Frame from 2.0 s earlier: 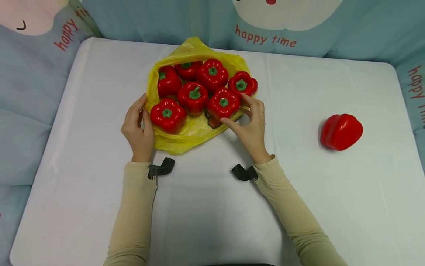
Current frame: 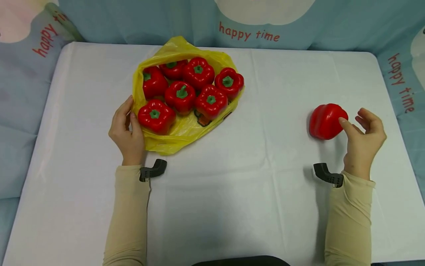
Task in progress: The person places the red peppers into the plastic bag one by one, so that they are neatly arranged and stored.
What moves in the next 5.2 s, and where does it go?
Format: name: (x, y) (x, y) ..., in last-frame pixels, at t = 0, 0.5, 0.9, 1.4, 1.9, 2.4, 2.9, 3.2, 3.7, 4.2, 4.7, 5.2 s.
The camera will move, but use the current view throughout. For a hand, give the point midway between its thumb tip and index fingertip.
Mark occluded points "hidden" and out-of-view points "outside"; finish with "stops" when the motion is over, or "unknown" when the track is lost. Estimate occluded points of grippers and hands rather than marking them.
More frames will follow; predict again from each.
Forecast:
red bell pepper: (328, 121) (327, 121) (325, 121) (319, 121) (314, 128) (300, 120) (265, 114) (245, 114) (207, 119) (192, 118) (184, 121) (180, 121)
right hand: (351, 112) (339, 115) (329, 117) (325, 118) (318, 125) (302, 119) (267, 115) (245, 115) (207, 121) (192, 120) (180, 124) (178, 124)

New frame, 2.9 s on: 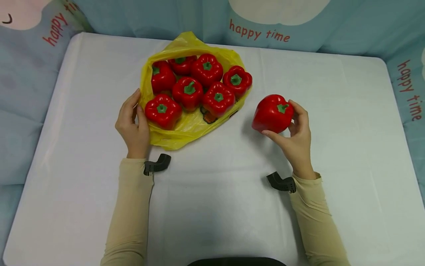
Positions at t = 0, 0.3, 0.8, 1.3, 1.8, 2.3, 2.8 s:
red bell pepper: (273, 115) (253, 113) (215, 116) (200, 115) (192, 117) stops
right hand: (274, 115) (253, 115) (215, 118) (199, 117) (188, 120) (185, 120) (191, 122)

